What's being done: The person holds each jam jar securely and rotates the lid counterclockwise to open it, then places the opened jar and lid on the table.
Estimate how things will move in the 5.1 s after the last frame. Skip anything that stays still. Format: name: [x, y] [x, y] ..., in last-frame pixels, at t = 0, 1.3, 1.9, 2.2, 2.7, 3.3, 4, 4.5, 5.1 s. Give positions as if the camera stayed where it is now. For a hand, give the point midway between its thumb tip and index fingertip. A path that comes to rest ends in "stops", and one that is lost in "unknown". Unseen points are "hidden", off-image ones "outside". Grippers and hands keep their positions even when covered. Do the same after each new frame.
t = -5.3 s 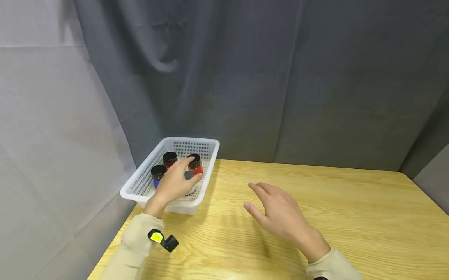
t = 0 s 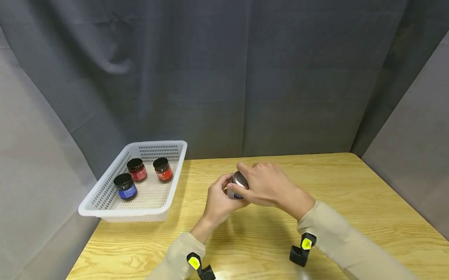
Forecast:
silver metal jar lid: [241, 180] [238, 183] [238, 184] [236, 182] [235, 182] [235, 181] [232, 178] stops
left hand: [251, 185] [251, 194] [250, 193] [248, 191] [246, 190] [245, 190] [242, 186] stops
right hand: [243, 180] [242, 185] [237, 184] [235, 178] [236, 178] [235, 180] [232, 173] stops

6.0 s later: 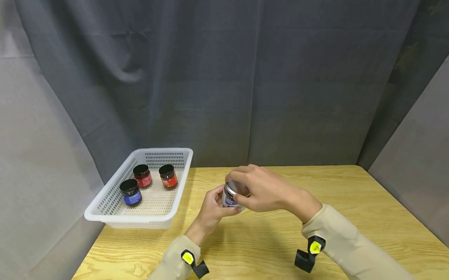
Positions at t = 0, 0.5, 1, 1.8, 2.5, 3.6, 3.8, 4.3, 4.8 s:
silver metal jar lid: [236, 187] [235, 187] [237, 189] [237, 193] [243, 190] [254, 182] [256, 181] [258, 185] [257, 188]
right hand: [236, 189] [234, 185] [237, 190] [238, 198] [243, 193] [260, 182] [264, 184] [268, 189] [268, 194]

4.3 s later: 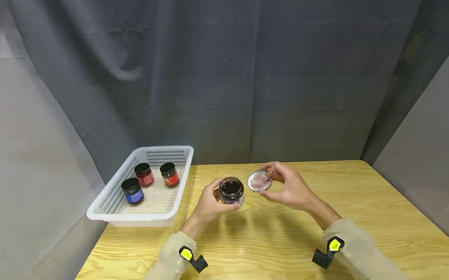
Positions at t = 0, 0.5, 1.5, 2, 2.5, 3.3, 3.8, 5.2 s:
glass jam jar with pale purple label: [232, 192] [229, 193] [220, 187] [219, 185] stops
silver metal jar lid: [260, 181] [259, 185] [248, 185] [243, 186] stops
left hand: [242, 191] [240, 193] [230, 187] [228, 184] [227, 183] [226, 183] [226, 180] [232, 183]
right hand: [270, 185] [270, 190] [257, 190] [251, 191] [250, 189] [250, 188] [248, 184] [252, 178]

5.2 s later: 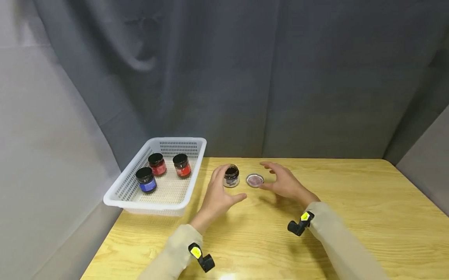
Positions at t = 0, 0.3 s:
left hand: [244, 178] [224, 173]

